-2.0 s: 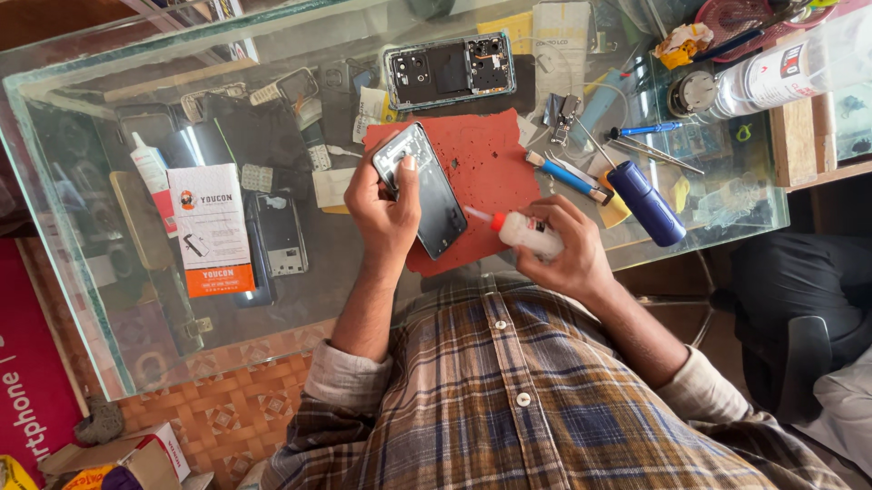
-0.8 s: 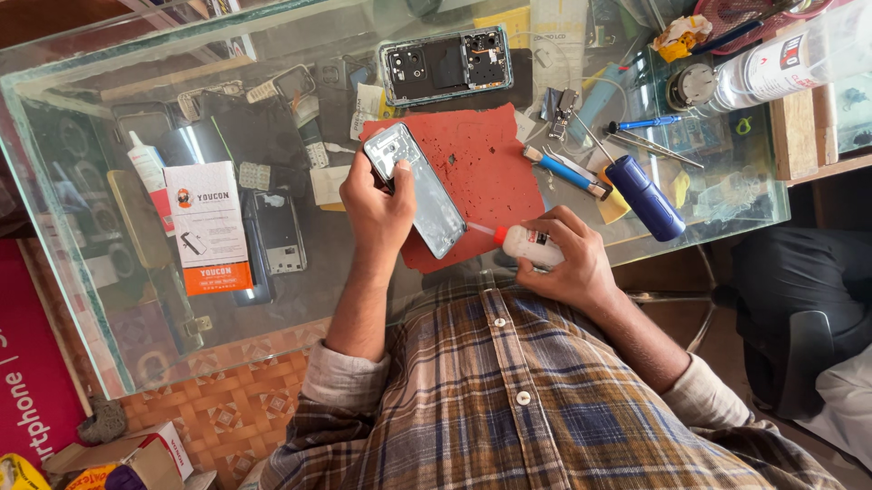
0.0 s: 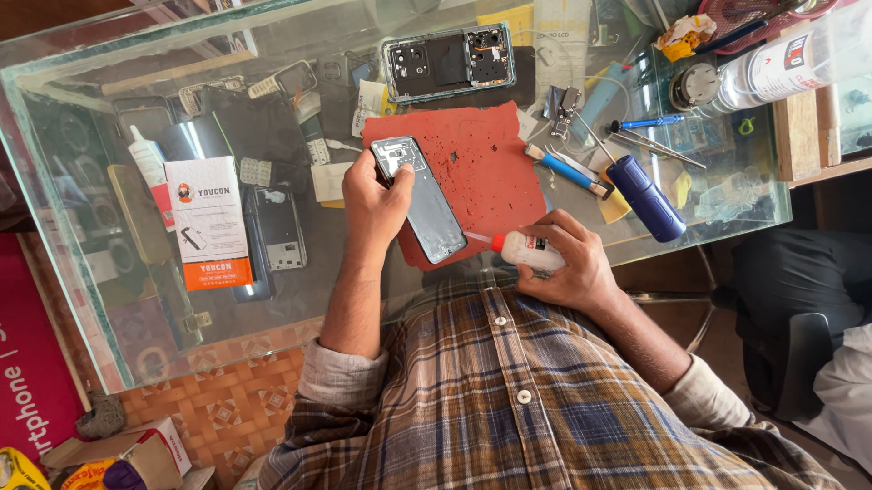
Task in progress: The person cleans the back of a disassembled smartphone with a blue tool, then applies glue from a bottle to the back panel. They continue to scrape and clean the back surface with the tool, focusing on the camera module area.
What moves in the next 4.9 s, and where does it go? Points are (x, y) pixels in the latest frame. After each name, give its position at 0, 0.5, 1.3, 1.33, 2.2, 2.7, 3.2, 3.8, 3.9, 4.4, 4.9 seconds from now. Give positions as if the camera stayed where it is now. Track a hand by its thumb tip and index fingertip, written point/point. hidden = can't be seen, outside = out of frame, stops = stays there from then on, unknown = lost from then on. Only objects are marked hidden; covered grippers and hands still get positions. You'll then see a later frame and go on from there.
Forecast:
dark phone back panel: (420, 201) (427, 207) (438, 213) (437, 212) (452, 225) (451, 223) (444, 191) stops
white glue bottle with red cap: (527, 249) (528, 246) (527, 243) (527, 243) (527, 212) (543, 169) (632, 44) stops
screwdriver with thick navy handle: (644, 199) (644, 199) (644, 199) (644, 199) (644, 199) (644, 199) (644, 199) (673, 211) (677, 208) (669, 207) (645, 199)
light blue brush tool with orange tip: (567, 170) (567, 170) (567, 170) (567, 170) (567, 170) (567, 170) (567, 170) (567, 170) (567, 170) (556, 164) (579, 126)
thin metal scraper blade: (572, 162) (572, 162) (572, 162) (572, 162) (572, 162) (572, 162) (572, 162) (567, 155) (566, 154) (561, 148) (571, 159)
left hand: (406, 165)/(401, 160) (415, 170)/(412, 162) (426, 177)/(424, 173) (427, 177)/(424, 174) (445, 187)/(443, 184) (449, 185)/(444, 174) (434, 152)/(418, 115) (440, 160)/(419, 112) stops
right hand: (524, 266)/(523, 229) (524, 264)/(524, 225) (526, 258)/(526, 220) (527, 257)/(526, 219) (524, 225)/(529, 190) (542, 180)/(553, 145) (611, 49)/(654, 15) (575, 159)/(572, 141) (576, 159)/(572, 145) (568, 155)/(573, 148) (558, 141)/(570, 136)

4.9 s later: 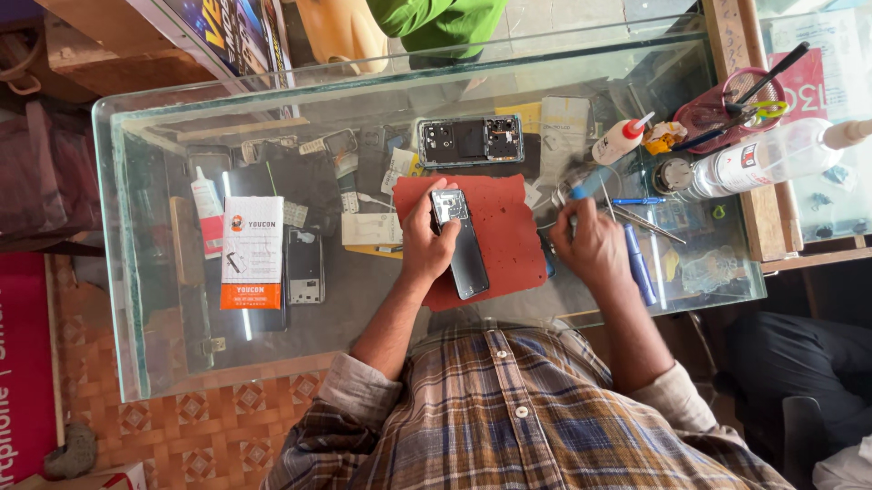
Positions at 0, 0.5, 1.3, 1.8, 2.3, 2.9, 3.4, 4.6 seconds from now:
light blue brush tool with orange tip: (576, 199) (602, 202) stops
thin metal scraper blade: (570, 226) (483, 199) (480, 202) (477, 196) (477, 198) (496, 246) (506, 288) (504, 282)
right hand: (560, 211)/(570, 208) (490, 207)/(491, 196) (486, 211)/(478, 195) (485, 213)/(473, 196) (491, 211)/(480, 198) (507, 262)/(493, 247) (522, 307)/(509, 290) (521, 308)/(511, 286)

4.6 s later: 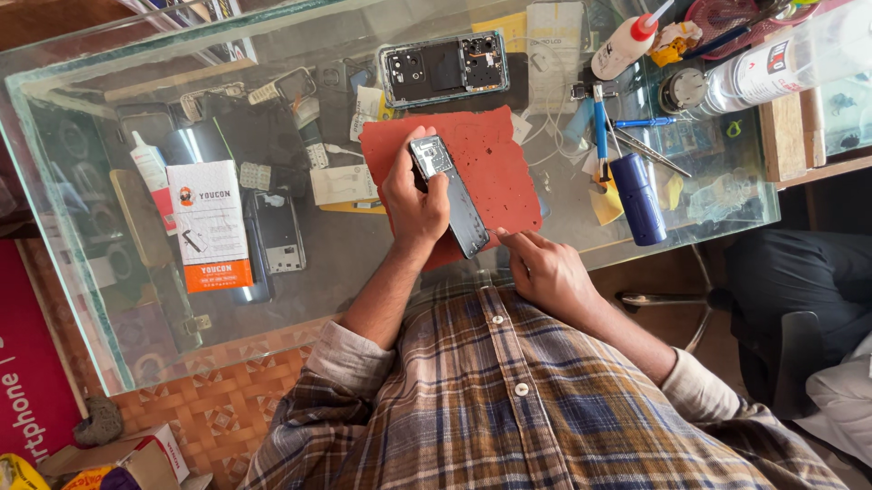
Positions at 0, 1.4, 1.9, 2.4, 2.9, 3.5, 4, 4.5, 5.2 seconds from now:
thin metal scraper blade: (496, 231) (474, 185) (461, 159) (453, 146) (460, 158) (449, 142) stops
right hand: (516, 255)/(503, 234) (492, 202)/(474, 189) (481, 177)/(467, 162) (472, 165)/(458, 147) (480, 174)/(464, 162) (461, 160)/(449, 144) (461, 161)/(451, 145) (474, 164)/(458, 152) (474, 163)/(460, 147)

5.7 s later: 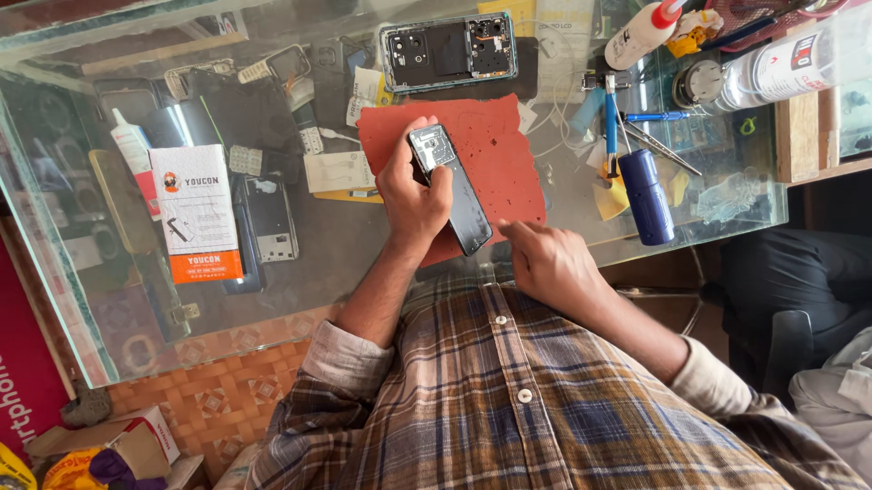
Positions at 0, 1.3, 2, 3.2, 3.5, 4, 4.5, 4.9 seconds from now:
thin metal scraper blade: (497, 225) (490, 206) (474, 173) (447, 130) (455, 132) (459, 137) (496, 217) (497, 220)
right hand: (517, 243)/(503, 230) (508, 222)/(492, 204) (492, 193)/(478, 175) (465, 149)/(449, 128) (472, 148)/(459, 132) (477, 158)/(464, 143) (515, 236)/(498, 216) (515, 242)/(500, 218)

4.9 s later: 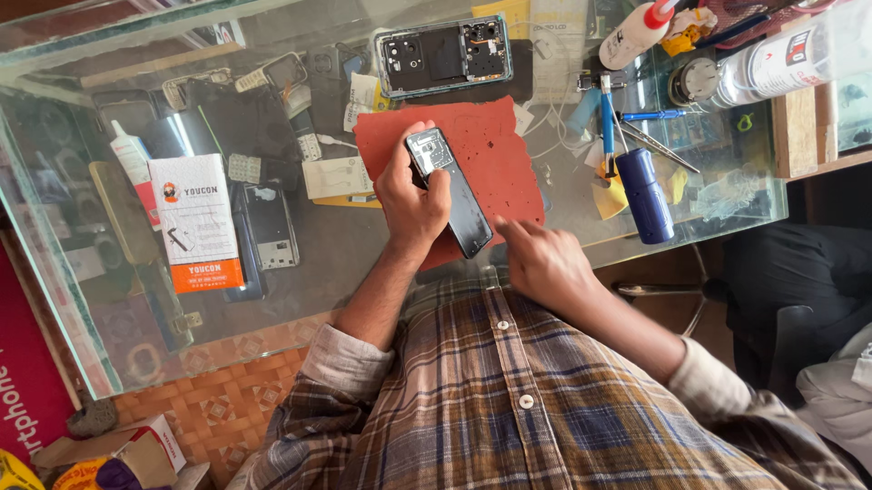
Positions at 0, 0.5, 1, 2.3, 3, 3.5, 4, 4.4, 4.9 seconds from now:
thin metal scraper blade: (496, 222) (448, 132) (446, 131) (499, 225) (468, 165) (447, 129) stops
right hand: (515, 244)/(499, 220) (463, 152)/(452, 135) (463, 153)/(448, 130) (520, 245)/(502, 228) (485, 189)/(472, 166) (463, 150)/(452, 133) (466, 155)/(457, 143) (466, 155)/(456, 141) (466, 158)/(450, 136)

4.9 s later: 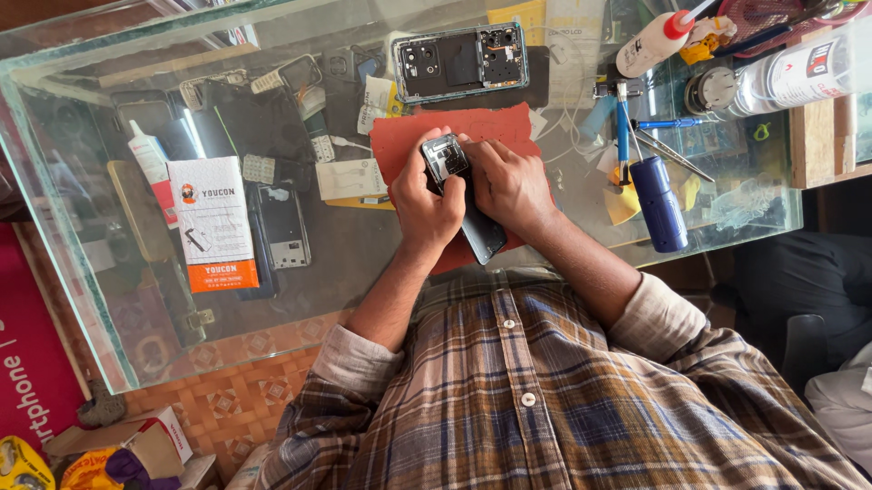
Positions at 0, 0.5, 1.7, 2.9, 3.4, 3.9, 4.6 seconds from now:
thin metal scraper blade: (459, 139) (459, 138) (483, 177) (484, 183) (458, 137) stops
right hand: (479, 162)/(463, 140) (478, 162)/(462, 137) (502, 192)/(488, 181) (504, 209)/(488, 186) (475, 155)/(461, 139) stops

